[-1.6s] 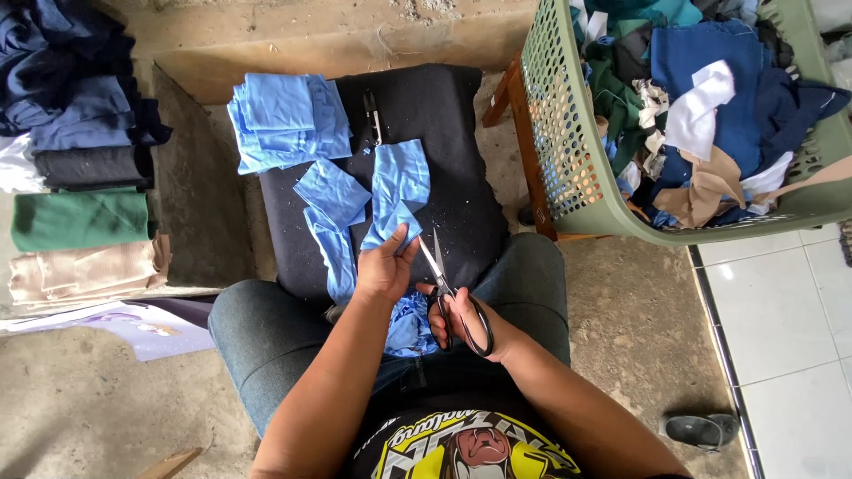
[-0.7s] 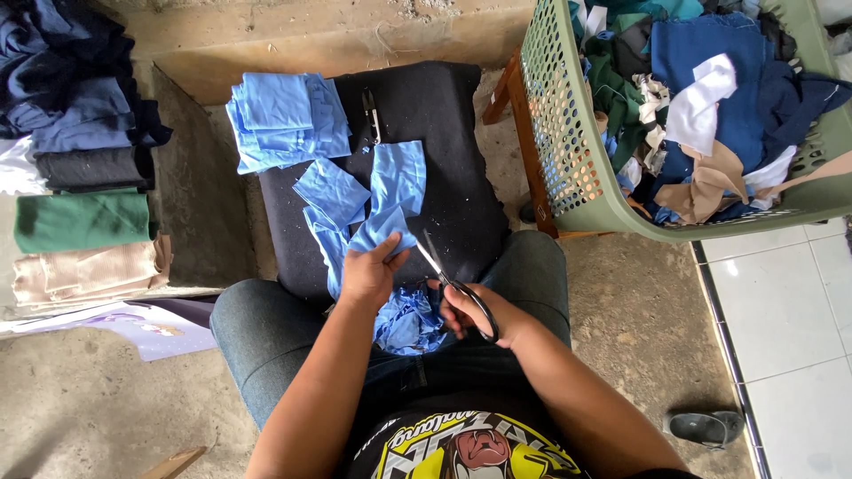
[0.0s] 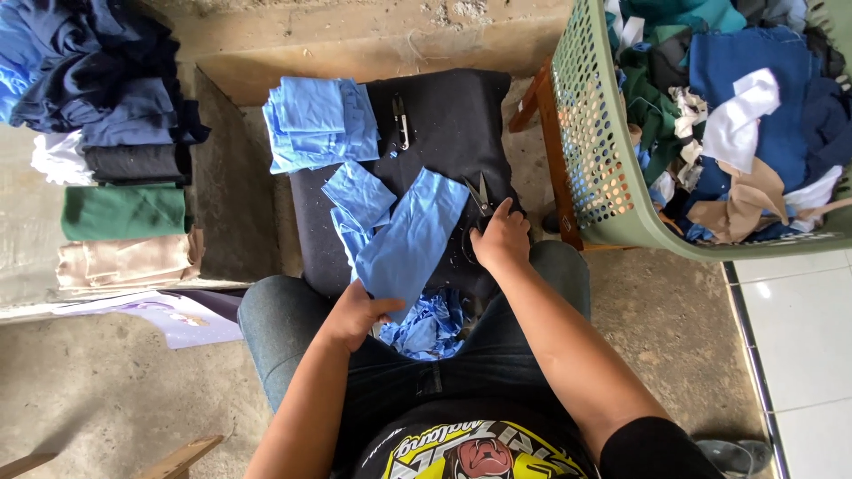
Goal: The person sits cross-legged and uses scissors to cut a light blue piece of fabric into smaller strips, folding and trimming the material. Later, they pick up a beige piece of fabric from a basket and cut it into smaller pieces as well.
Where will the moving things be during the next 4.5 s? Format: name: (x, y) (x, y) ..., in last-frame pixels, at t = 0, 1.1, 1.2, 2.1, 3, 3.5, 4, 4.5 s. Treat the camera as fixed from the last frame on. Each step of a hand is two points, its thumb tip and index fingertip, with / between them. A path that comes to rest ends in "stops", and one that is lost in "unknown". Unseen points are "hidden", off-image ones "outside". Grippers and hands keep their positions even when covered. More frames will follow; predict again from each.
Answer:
wide light blue fabric piece: (411, 239) (393, 257) (393, 257) (387, 245) (389, 250) (367, 235) (304, 101) (305, 100)
left hand: (410, 300)/(393, 281) (354, 282)/(359, 286) (349, 282)/(353, 285) (358, 257)/(375, 269) (347, 259)/(352, 263) (336, 247)/(334, 241) (279, 109)/(239, 91) (326, 134)/(310, 92)
right hand: (473, 230)/(511, 203) (425, 209)/(435, 181) (425, 209)/(437, 193) (370, 274)/(369, 262) (411, 236)/(409, 223) (395, 226)/(395, 209) (347, 97)/(373, 67) (339, 166)/(318, 106)

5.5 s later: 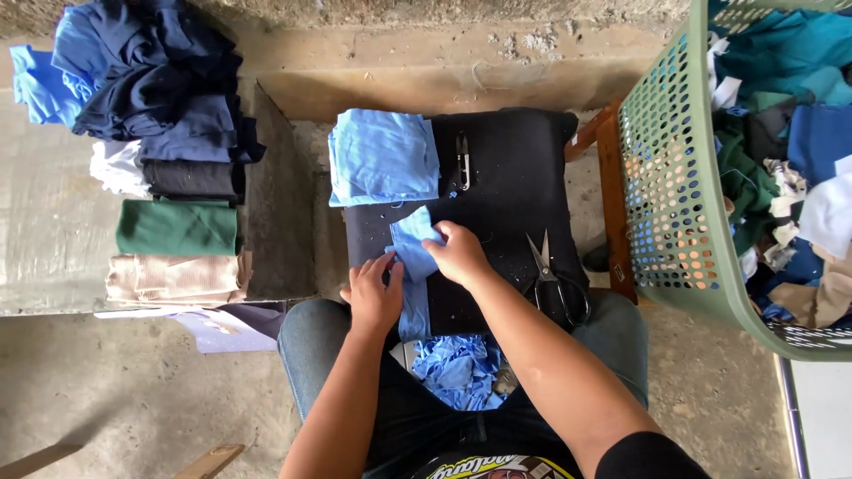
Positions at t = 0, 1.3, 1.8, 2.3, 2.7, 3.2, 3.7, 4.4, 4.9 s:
narrow light blue fabric strip: (414, 255) (503, 383) (516, 405) (473, 366) (491, 368) (485, 367) (492, 377) (491, 377) (506, 404)
left hand: (401, 264)/(394, 256) (468, 355)/(474, 348) (452, 351)/(471, 361) (406, 286)/(425, 298) (460, 354)/(438, 304) (451, 345)/(451, 321) (462, 358)/(453, 323) (450, 351)/(450, 330) (459, 359)/(462, 357)
right hand: (420, 243)/(429, 232) (509, 348)/(505, 341) (514, 410)/(478, 322) (477, 378)/(457, 373) (479, 348)/(464, 333) (487, 342)/(506, 272) (490, 351)/(494, 311) (489, 348)/(492, 321) (508, 349)/(512, 344)

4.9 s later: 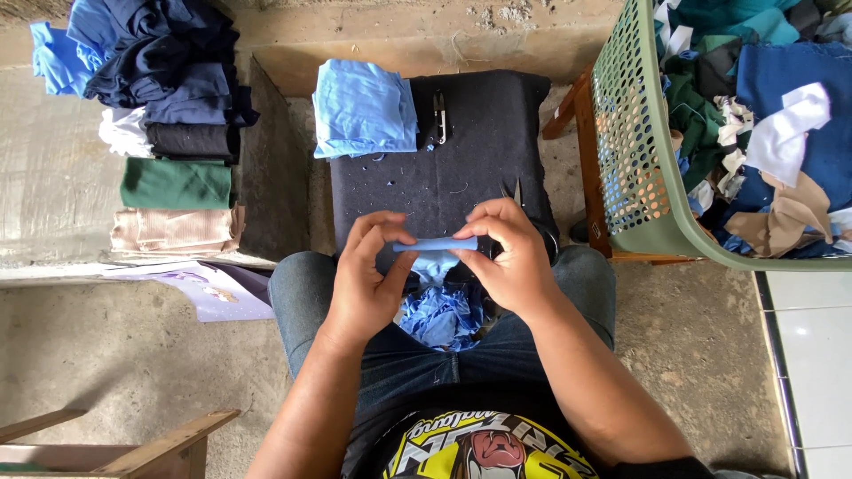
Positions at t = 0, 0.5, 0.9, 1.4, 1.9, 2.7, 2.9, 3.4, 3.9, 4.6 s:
narrow light blue fabric strip: (434, 250) (440, 252) (438, 252) (434, 246) (433, 244) (426, 237) (424, 241) (434, 292) (439, 296) (410, 262)
left hand: (410, 246)/(411, 240) (416, 249)/(412, 243) (412, 246)/(386, 205) (420, 263)/(414, 232) (416, 255)/(416, 231) (411, 247)/(401, 211) (407, 249)/(401, 221) (425, 280)/(432, 261) (420, 276)/(427, 272) (396, 262)/(394, 240)
right hand: (458, 246)/(458, 236) (450, 262)/(447, 225) (446, 255)/(441, 248) (444, 263)/(447, 224) (447, 253)/(450, 231) (448, 259)/(462, 186) (441, 258)/(442, 228) (449, 271)/(431, 233) (457, 263)/(433, 233) (469, 247)/(463, 229)

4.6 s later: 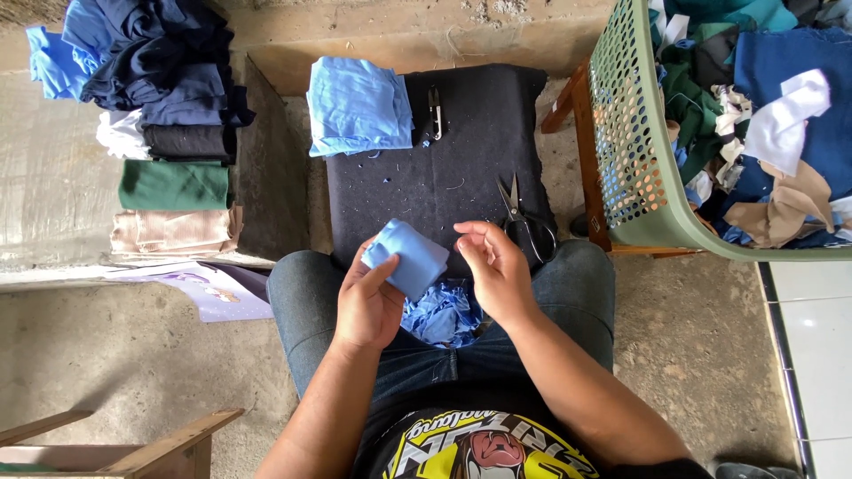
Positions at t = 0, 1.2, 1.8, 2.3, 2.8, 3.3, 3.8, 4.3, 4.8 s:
narrow light blue fabric strip: (406, 258) (409, 247) (401, 254) (398, 254) (401, 261) (423, 230) (429, 214) stops
left hand: (391, 259)/(389, 237) (391, 254)/(380, 232) (393, 273)/(387, 242) (400, 271)/(374, 241) (396, 272)/(376, 240) (395, 246)/(393, 235) (397, 232)/(384, 216) (386, 244)/(367, 226) (383, 238)/(369, 213)
right hand: (464, 243)/(458, 225) (421, 290)/(396, 280) (430, 245)/(432, 203) (432, 236)/(442, 209) (444, 222)/(433, 256) (447, 191)/(442, 180) (470, 175)/(472, 180) (485, 196)/(485, 183) (491, 191)/(490, 178)

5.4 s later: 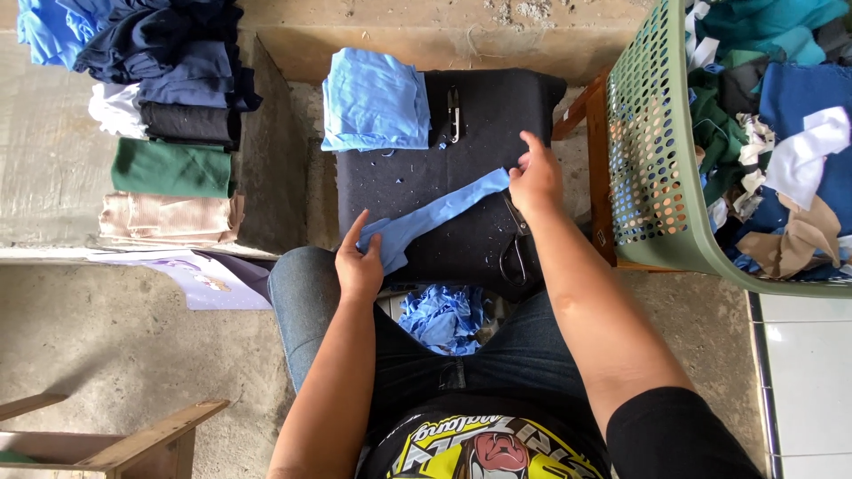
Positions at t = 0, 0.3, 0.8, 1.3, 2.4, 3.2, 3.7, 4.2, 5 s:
black-handled scissors: (519, 237) (519, 237) (535, 242) (549, 254) (424, 295) (419, 292) stops
left hand: (377, 240)/(365, 213) (383, 246)/(374, 221) (390, 246)/(384, 234) (390, 252)/(367, 225) (391, 237)/(352, 199) (403, 245)/(389, 228) (403, 247)/(391, 231) (408, 246)/(394, 230) (409, 247)/(393, 231)
right hand: (514, 172)/(522, 137) (506, 224)/(518, 211) (513, 262)/(536, 238) (518, 270)/(549, 237) (416, 308)/(417, 274) (406, 296)/(414, 261) (406, 299)/(414, 260) (407, 274)/(410, 254) (406, 274)/(405, 278)

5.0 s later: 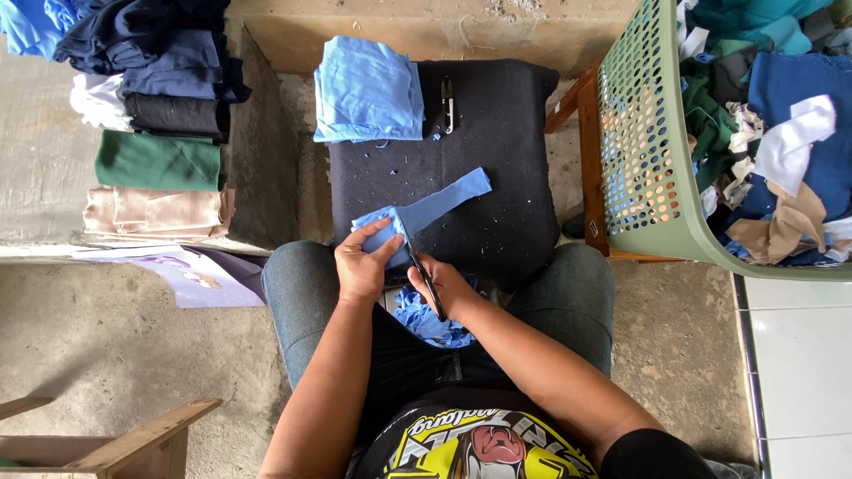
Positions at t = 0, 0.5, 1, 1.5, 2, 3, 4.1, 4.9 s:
right hand: (402, 265)/(401, 270) (400, 268)/(405, 278) (400, 266)/(406, 278) (403, 266)/(411, 280) (404, 267)/(414, 280) (423, 263)/(409, 278) (404, 258)/(415, 292) (406, 257)/(411, 286)

